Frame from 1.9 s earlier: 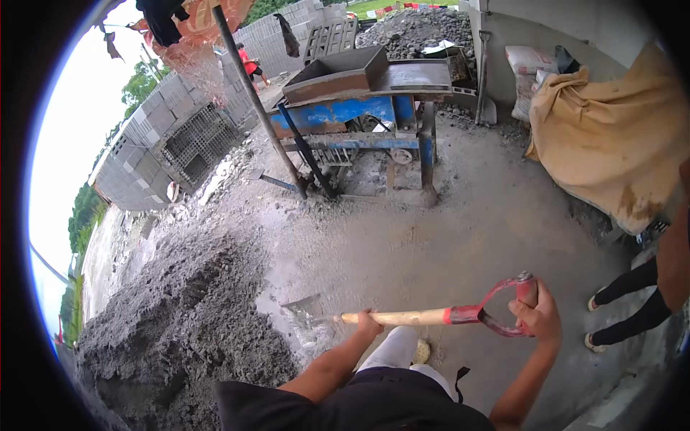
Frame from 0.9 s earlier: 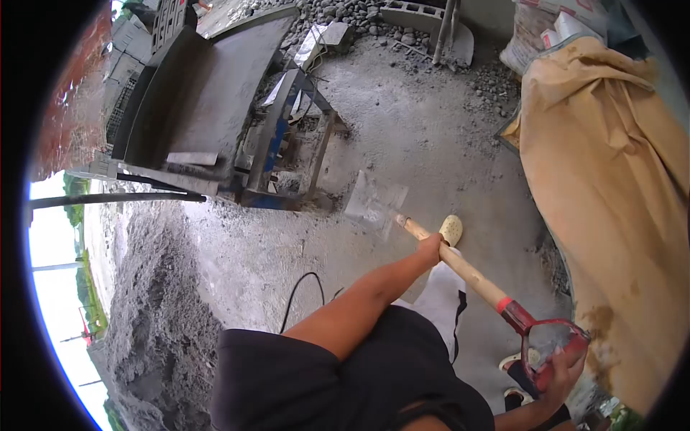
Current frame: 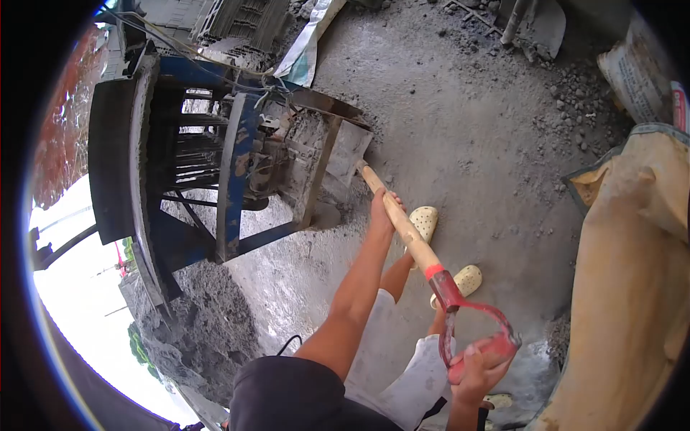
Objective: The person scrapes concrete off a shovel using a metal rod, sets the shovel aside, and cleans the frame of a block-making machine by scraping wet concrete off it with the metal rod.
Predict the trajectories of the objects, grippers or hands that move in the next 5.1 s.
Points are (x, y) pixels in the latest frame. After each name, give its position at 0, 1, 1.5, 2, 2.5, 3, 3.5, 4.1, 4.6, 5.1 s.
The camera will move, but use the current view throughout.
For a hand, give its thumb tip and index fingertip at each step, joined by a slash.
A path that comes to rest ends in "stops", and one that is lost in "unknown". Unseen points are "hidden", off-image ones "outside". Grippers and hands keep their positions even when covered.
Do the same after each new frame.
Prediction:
wooden-shaft shovel with red D-handle: (401, 221) (366, 176) (357, 161) (366, 167) (430, 250) (483, 337) (485, 7) outside outside outside
left hand: (382, 188)/(392, 196) (342, 165)/(358, 162) (351, 178)/(368, 175) (356, 192)/(367, 202) (421, 224)/(421, 229) (486, 291)/(482, 294) (484, 17)/(475, 25) outside (294, 3)/(299, 5) (231, 32)/(234, 29)
right hand: (472, 357)/(497, 339) (435, 265)/(456, 248) (426, 232)/(439, 224) (446, 230)/(448, 227) (506, 358)/(509, 353) (549, 427)/(549, 421) unknown

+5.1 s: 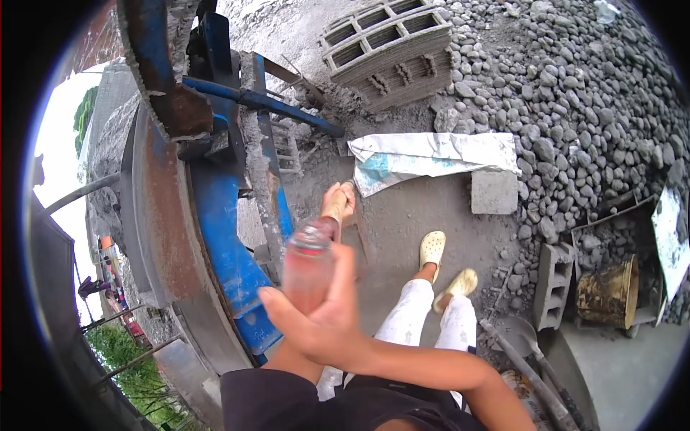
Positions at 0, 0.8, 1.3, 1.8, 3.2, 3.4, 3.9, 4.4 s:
wooden-shaft shovel with red D-handle: (334, 210) (352, 131) (372, 170) (345, 166) (327, 156) (346, 156) (348, 148) (366, 151)
left hand: (340, 183)/(345, 186) (342, 141)/(356, 146) (345, 165)/(356, 170) (329, 165)/(337, 169) (308, 162)/(317, 164) (321, 163)/(331, 164) (324, 158)/(336, 158) (344, 156)/(349, 160)
right hand: (274, 298)/(317, 247) (321, 52)/(345, 53) (404, 158)/(415, 144) (354, 176)/(370, 158) (337, 153)/(342, 137) (378, 152)/(377, 141) (396, 132)/(393, 129) (416, 153)/(421, 143)

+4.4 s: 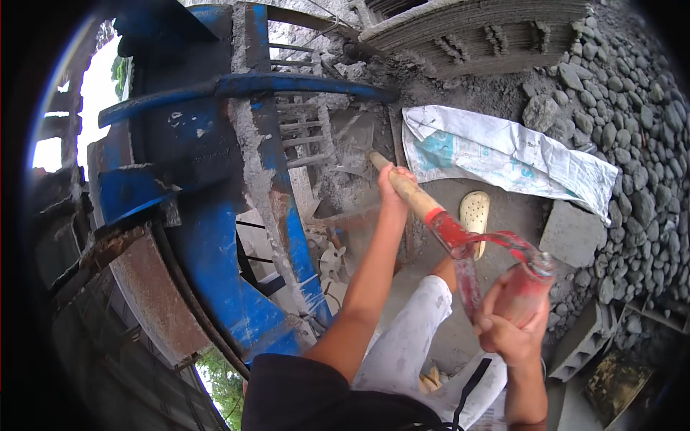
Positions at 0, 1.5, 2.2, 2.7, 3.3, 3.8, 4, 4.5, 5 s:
wooden-shaft shovel with red D-handle: (413, 196) (362, 175) (410, 138) (415, 186) (470, 285) (494, 410) (488, 428) outside hidden
left hand: (387, 162)/(394, 170) (350, 152)/(359, 157) (374, 145)/(398, 150) (392, 164)/(392, 171) (465, 239)/(466, 247) (526, 380)/(523, 380) (515, 411)/(513, 411) outside unknown
right hand: (483, 319)/(505, 275) (394, 242)/(413, 208) (499, 163)/(502, 154) (502, 250)/(508, 243) (539, 391)/(551, 374) outside outside outside outside

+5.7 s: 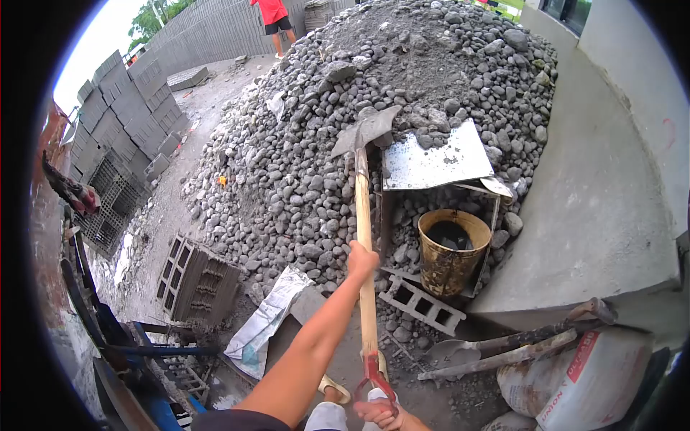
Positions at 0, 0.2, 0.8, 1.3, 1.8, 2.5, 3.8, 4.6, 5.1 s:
wooden-shaft shovel with red D-handle: (365, 253) (360, 248) (361, 237) (339, 278) (333, 362) (199, 383) (197, 377) (228, 365) (228, 368)
left hand: (370, 250)/(355, 244) (370, 248)/(353, 243) (371, 224)/(360, 220) (345, 280)/(347, 280) (342, 350)/(349, 351) (228, 375)/(230, 374) (192, 382)/(194, 387) (215, 377)/(219, 384) unknown
right hand: (372, 401)/(361, 412) (378, 405)/(366, 417) (389, 382)/(377, 395) (442, 394)/(450, 382) (467, 398)/(478, 375) (159, 423)/(163, 400) (148, 293)/(150, 296) (147, 308)/(147, 309) unknown

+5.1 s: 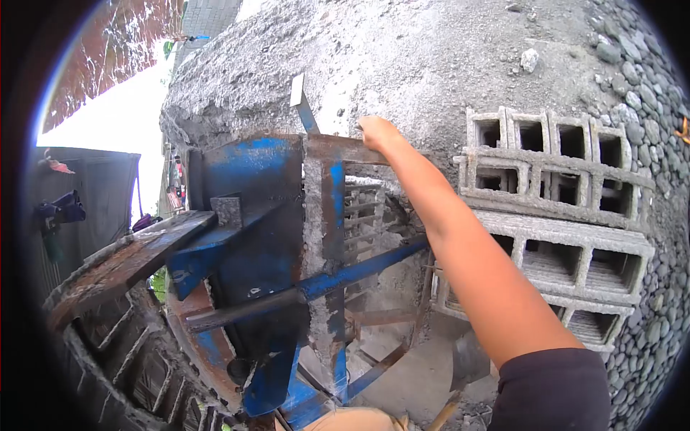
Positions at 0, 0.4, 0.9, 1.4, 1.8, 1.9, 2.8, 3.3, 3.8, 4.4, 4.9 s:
wooden-shaft shovel with red D-handle: outside outside outside outside (373, 425) outside hidden hidden hidden hidden hidden
thin metal rod: hidden (388, 116) hidden outside outside outside hidden outside hidden hidden hidden

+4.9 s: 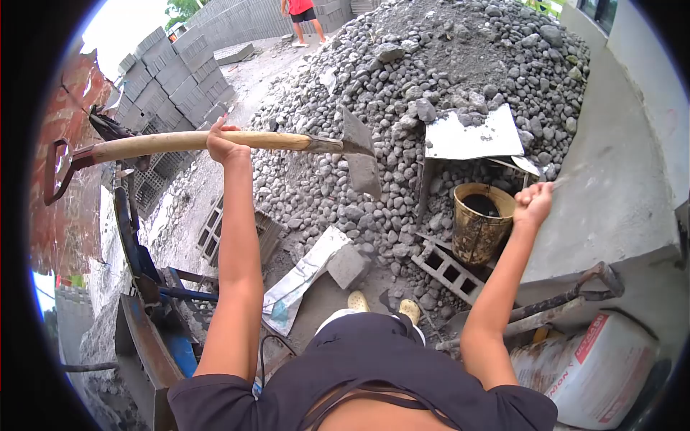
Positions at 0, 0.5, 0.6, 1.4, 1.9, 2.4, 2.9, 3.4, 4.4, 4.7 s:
wooden-shaft shovel with red D-handle: (235, 139) (232, 151) (233, 160) (241, 145) (229, 141) (245, 134) (243, 122) (278, 141) (257, 146) (249, 149)
thin metal rod: (561, 181) (504, 89) (580, 109) (389, 187) (391, 181) (436, 176) (439, 218) (414, 143) (441, 148) (447, 147)
left hand: (220, 118)/(219, 128) (224, 131)/(223, 139) (224, 140)/(224, 148) (235, 130)/(234, 137) (225, 124)/(224, 131) (245, 120)/(240, 118) (226, 87)/(223, 95) (279, 128)/(278, 133) (245, 136)/(247, 141) (239, 141)/(242, 144)
right hand: (539, 182)/(530, 191) (489, 129)/(472, 146) (505, 125)/(481, 137) (407, 199)/(406, 212) (395, 206)/(392, 221) (429, 221)/(425, 236) (441, 265)/(437, 282) (430, 202)/(424, 212) (392, 158)/(390, 161) (423, 180)/(413, 189)

